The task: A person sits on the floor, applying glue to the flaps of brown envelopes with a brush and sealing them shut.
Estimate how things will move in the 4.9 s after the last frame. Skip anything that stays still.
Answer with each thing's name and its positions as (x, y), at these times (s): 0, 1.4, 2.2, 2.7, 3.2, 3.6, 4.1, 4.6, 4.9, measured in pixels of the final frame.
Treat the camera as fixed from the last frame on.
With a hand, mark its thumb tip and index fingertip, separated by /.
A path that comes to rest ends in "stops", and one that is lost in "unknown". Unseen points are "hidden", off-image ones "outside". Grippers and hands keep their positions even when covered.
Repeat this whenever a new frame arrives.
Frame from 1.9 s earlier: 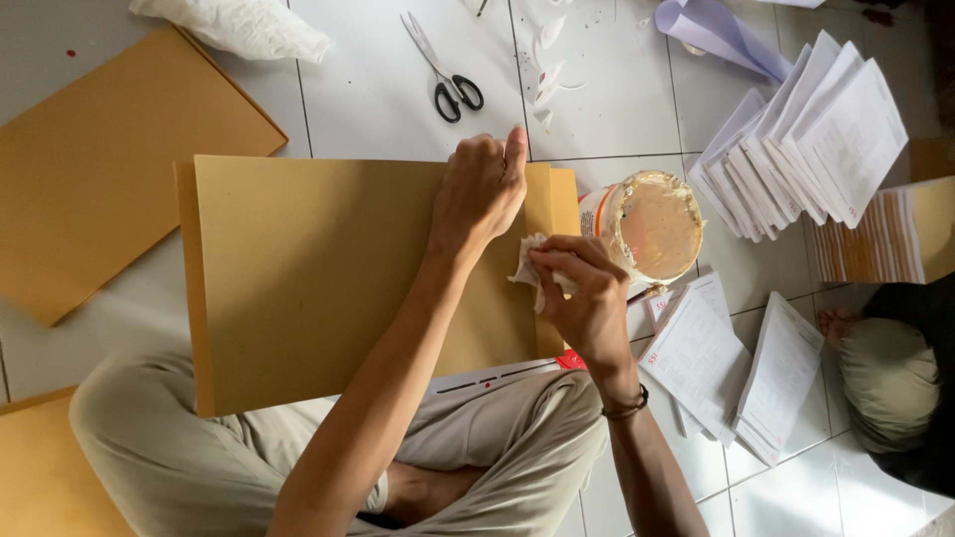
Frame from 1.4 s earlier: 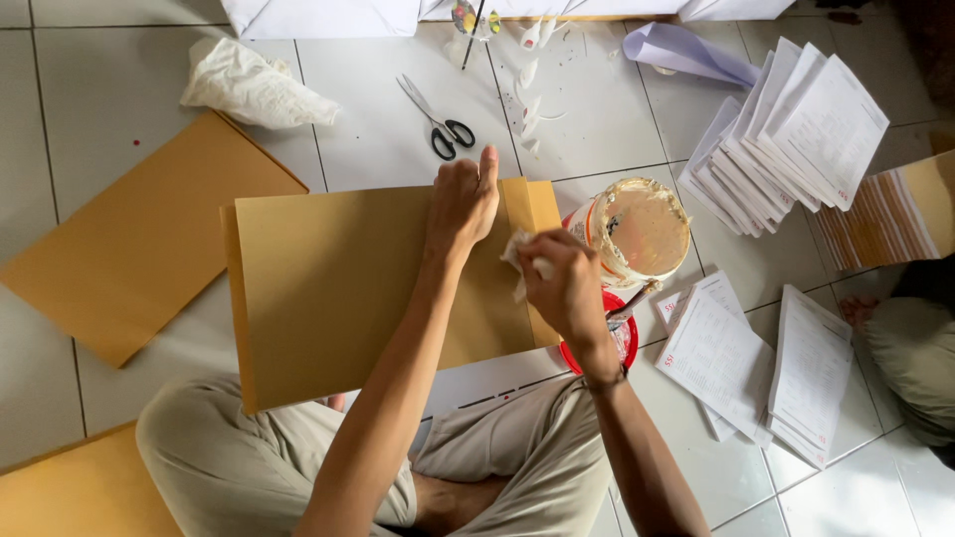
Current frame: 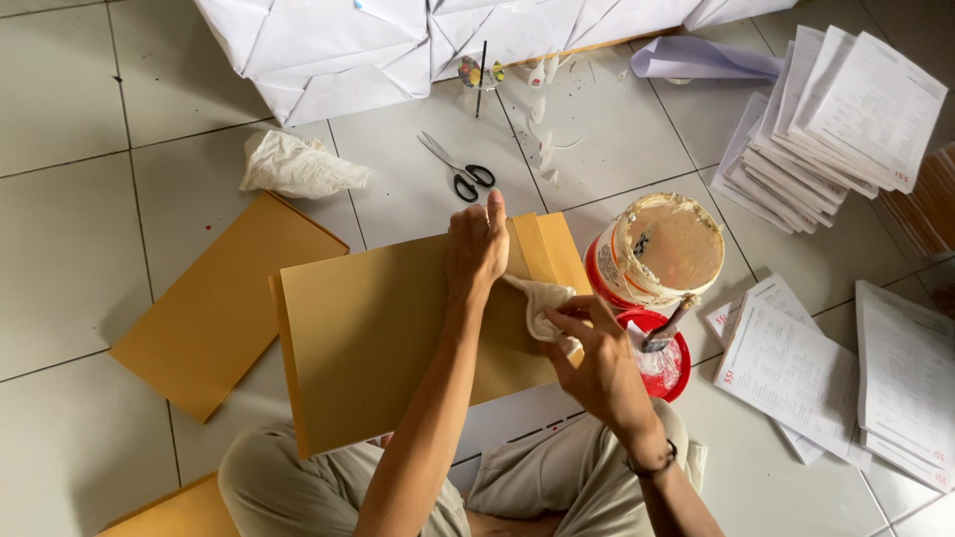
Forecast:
small white cloth: (546, 309) (525, 220) (547, 248) (544, 236) (566, 310) (542, 241) (564, 395) (552, 387) (551, 384)
brown envelope: (410, 331) (410, 331) (410, 331) (410, 331) (410, 331) (410, 331) (415, 325) (417, 328) (420, 313)
left hand: (490, 194)/(496, 229) (498, 195)/(504, 234) (494, 191)/(499, 243) (497, 190)/(502, 238) (506, 193)/(504, 229) (524, 199)/(509, 215) (590, 386)/(576, 357) (557, 363)/(579, 352) (480, 370)/(502, 329)
right hand: (547, 343)/(545, 315) (526, 209)/(533, 214) (539, 258)/(555, 253) (533, 240)/(550, 236) (563, 305)/(573, 308) (541, 241)/(550, 256) (575, 407)/(580, 414) (559, 412)/(567, 395) (559, 413)/(563, 395)

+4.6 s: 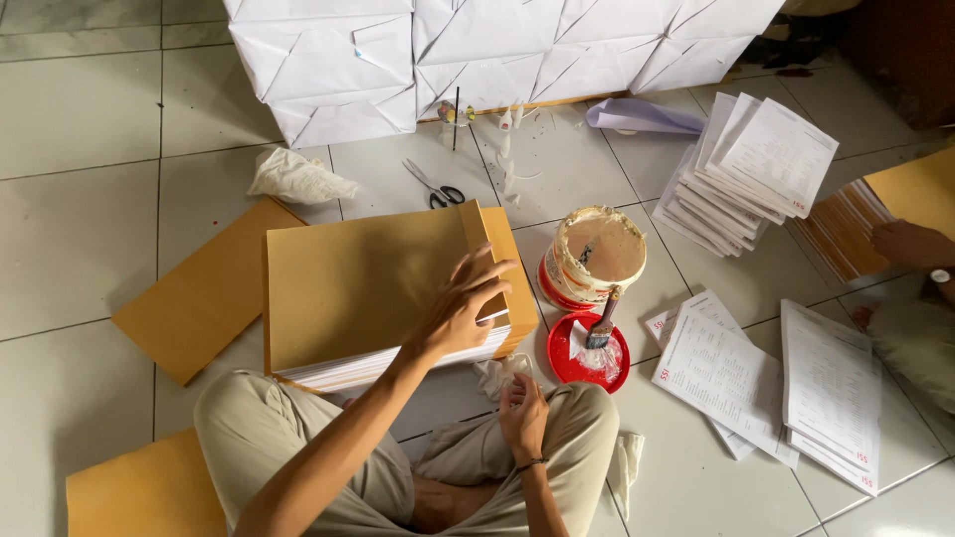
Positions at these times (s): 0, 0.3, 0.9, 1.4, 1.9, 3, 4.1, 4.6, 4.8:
brown envelope: (380, 288) (386, 282) (223, 321) outside outside (153, 498) stops
brown envelope: hidden hidden (432, 281) (432, 281) (432, 281) (432, 281) (395, 285) stops
glue brush: (604, 319) (604, 319) (604, 319) (604, 319) (604, 319) (604, 319) (619, 310) (630, 342) (634, 340)
left hand: (488, 313)/(503, 299) (429, 323)/(445, 284) outside (42, 531)/(36, 529) (106, 521)/(85, 524) (169, 411)/(152, 393) (480, 214)/(471, 215) stops
right hand: (506, 389)/(514, 375) (506, 389)/(510, 374) (311, 387)/(312, 355) outside outside (322, 493)/(316, 485) (602, 312)/(615, 311) (633, 342)/(627, 340) (640, 338)/(634, 336)

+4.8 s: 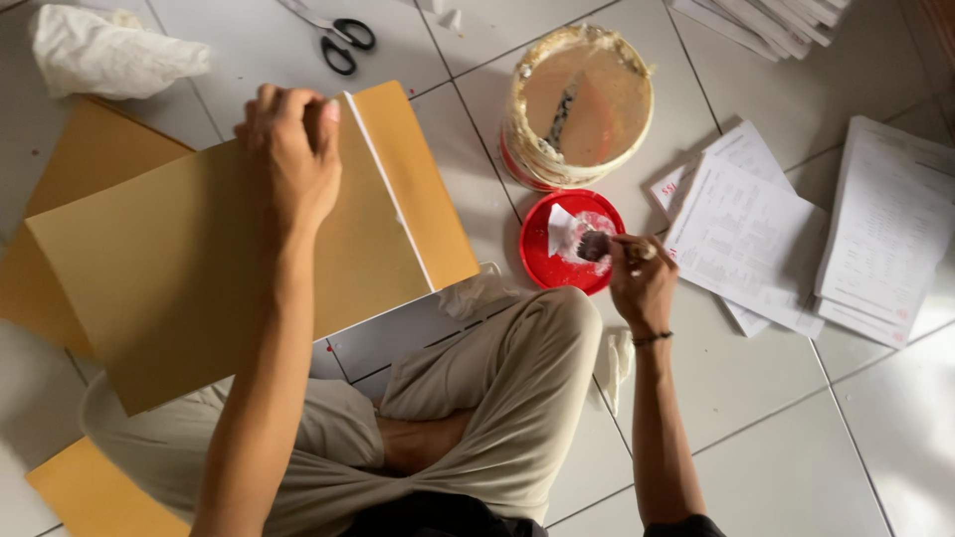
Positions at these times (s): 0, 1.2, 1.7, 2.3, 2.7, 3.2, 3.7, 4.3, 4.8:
brown envelope: (239, 251) (257, 247) (264, 237) (265, 238) (265, 238) (262, 240) (265, 247) stops
glue brush: (615, 248) (471, 186) (491, 210) (515, 290) (515, 285) (463, 99) (432, 71) (449, 191) (446, 267)
left hand: (330, 105)/(323, 112) (338, 109)/(323, 111) (339, 106)/(327, 107) (331, 105)/(326, 112) (332, 104)/(327, 111) (332, 104)/(326, 110) (316, 108)/(325, 113) (312, 110)/(324, 110) (305, 119)/(323, 112)
right hand: (622, 246)/(614, 242) (511, 168)/(495, 173) (520, 207)/(506, 204) (550, 271)/(531, 282) (550, 267)/(531, 272) (490, 68)/(479, 84) (447, 44)/(438, 60) (453, 163)/(449, 169) (443, 272)/(442, 267)

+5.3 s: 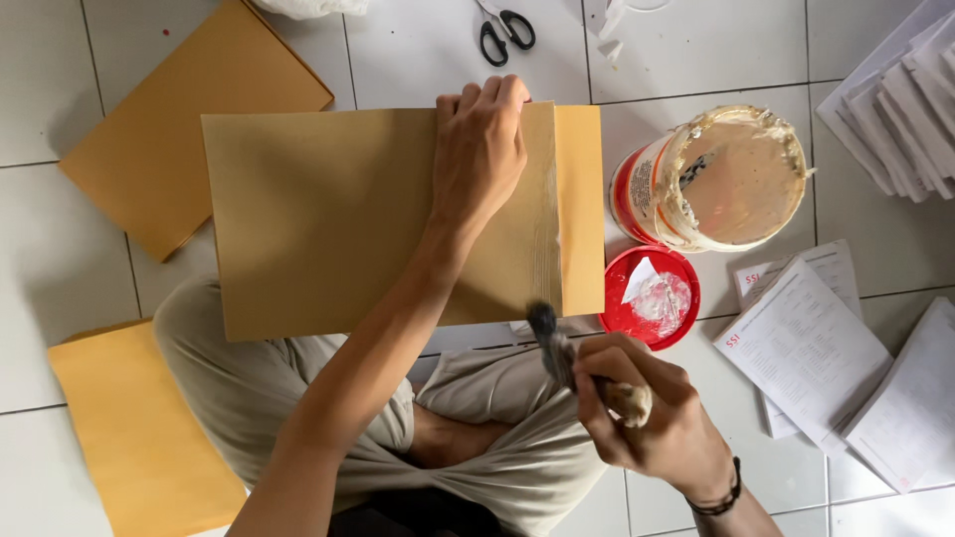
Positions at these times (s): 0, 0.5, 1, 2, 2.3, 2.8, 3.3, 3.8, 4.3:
brown envelope: (395, 219) (396, 219) (389, 219) (385, 221) (384, 221) (380, 220) stops
glue brush: (579, 368) (605, 394) (596, 86) (593, 29) (562, 137) (565, 123) (573, 278) (567, 208) (613, 324)
left hand: (496, 116)/(520, 113) (497, 118)/(522, 112) (517, 83)/(513, 125) (469, 71)/(485, 64) (471, 69)/(485, 62) (464, 66)/(482, 61) (471, 64)/(484, 65) (469, 66)/(488, 72) (475, 67)/(489, 74)
right hand: (583, 379)/(592, 376) (606, 386)/(603, 385) (615, 36)/(604, 61) outside/(589, 8) (554, 87)/(555, 119) (566, 75)/(576, 120) (588, 285)/(587, 287) (581, 205)/(590, 205) (629, 303)/(617, 314)

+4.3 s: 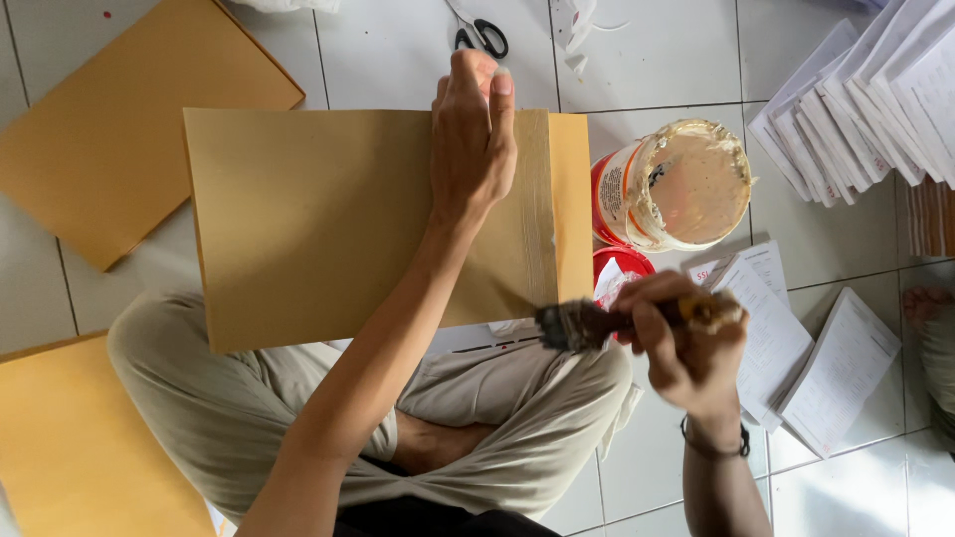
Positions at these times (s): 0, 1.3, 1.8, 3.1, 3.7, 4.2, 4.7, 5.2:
brown envelope: (385, 224) (496, 206) (503, 214) (495, 225) (506, 223) (502, 214) (506, 214) (517, 214)
glue brush: (627, 321) (652, 171) (659, 150) (678, 169) (687, 170) (701, 219) (682, 316) (692, 323)
left hand: (499, 76)/(498, 83) (530, 92)/(537, 112) (529, 95)/(532, 114) (526, 101)/(527, 120) (548, 106)/(527, 119) (543, 104)/(522, 116) (551, 103)/(530, 120) (563, 108)/(532, 121)
right hand: (642, 300)/(627, 311) (693, 168)/(663, 170) (684, 152)/(658, 150) (680, 183)/(664, 169) (708, 176)/(686, 172) (734, 205)/(697, 210) (698, 312)/(670, 319) (713, 334)/(689, 332)

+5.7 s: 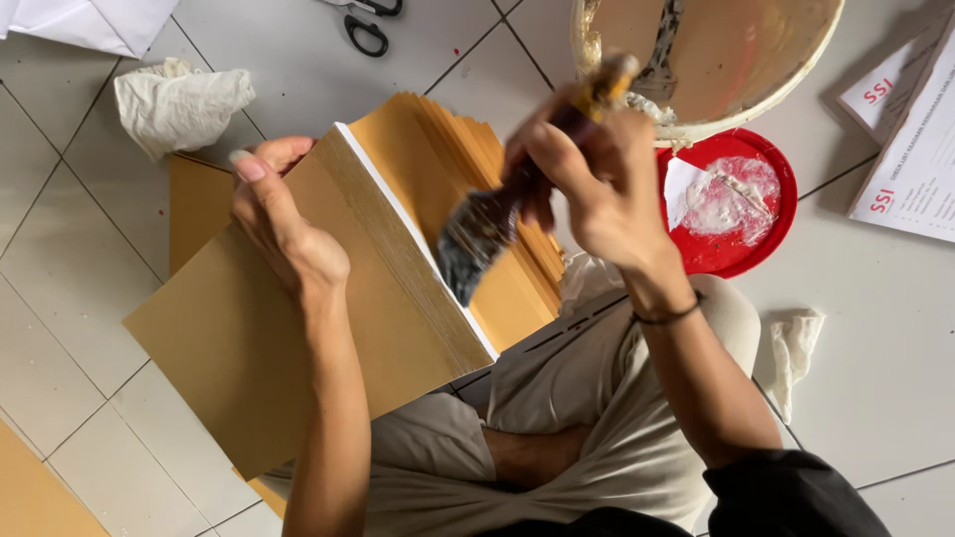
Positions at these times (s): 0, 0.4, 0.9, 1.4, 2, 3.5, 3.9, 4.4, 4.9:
small white cloth: (588, 280) (588, 280) (588, 280) (588, 280) (588, 280) (547, 281) (626, 280) (471, 281) (460, 233)
brown envelope: (331, 298) (332, 294) (318, 310) (294, 341) (274, 368) (276, 357) (271, 363) (263, 366) (274, 352)
glue brush: (525, 182) (417, 23) (598, 341) (707, 162) (679, 184) stops
left hand: (240, 168)/(316, 150) (236, 170)/(314, 150) (244, 161)/(321, 152) (248, 171)/(314, 165) (200, 214)/(275, 215) (410, 290)/(401, 309) (402, 297)/(395, 322) (393, 305)/(392, 327) (404, 298)/(397, 319)
right hand: (534, 127)/(519, 158) outside/(426, 18) (651, 331)/(614, 327) (697, 162)/(719, 161) (581, 347)/(567, 323) (537, 288)/(539, 271) (619, 276)/(623, 271) (444, 324)/(440, 322) (421, 261)/(427, 260)

